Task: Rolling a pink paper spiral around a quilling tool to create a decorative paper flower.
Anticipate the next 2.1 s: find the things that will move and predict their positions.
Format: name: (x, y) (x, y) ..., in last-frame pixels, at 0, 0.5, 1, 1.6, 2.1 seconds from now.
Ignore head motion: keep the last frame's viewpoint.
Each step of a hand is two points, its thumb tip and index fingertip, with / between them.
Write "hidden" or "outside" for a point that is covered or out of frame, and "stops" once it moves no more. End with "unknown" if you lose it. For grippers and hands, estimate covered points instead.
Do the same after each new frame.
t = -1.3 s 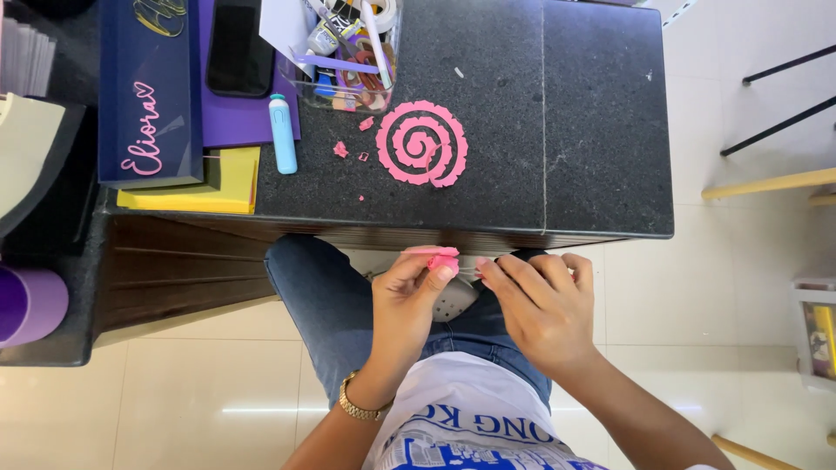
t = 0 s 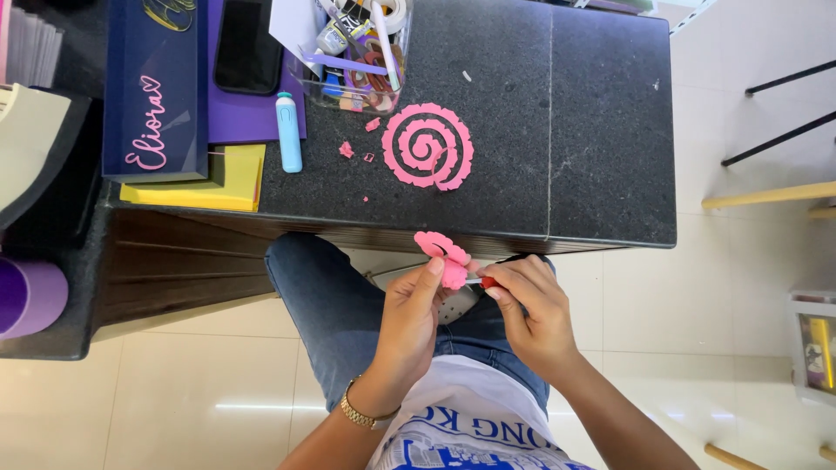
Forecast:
rolled pink paper flower: (448, 261) (443, 264) (437, 274) (451, 291) (452, 269)
red-handled quilling tool: (486, 282) (472, 298) (480, 306) (493, 297) (484, 279)
left hand: (445, 250)/(461, 285) (449, 268)/(457, 267) (458, 292)/(447, 284) (458, 301)/(452, 300) (435, 277)/(449, 254)
right hand: (491, 283)/(476, 274) (479, 294)/(454, 296) (482, 315)/(479, 305) (500, 307)/(488, 290) (495, 286)/(487, 271)

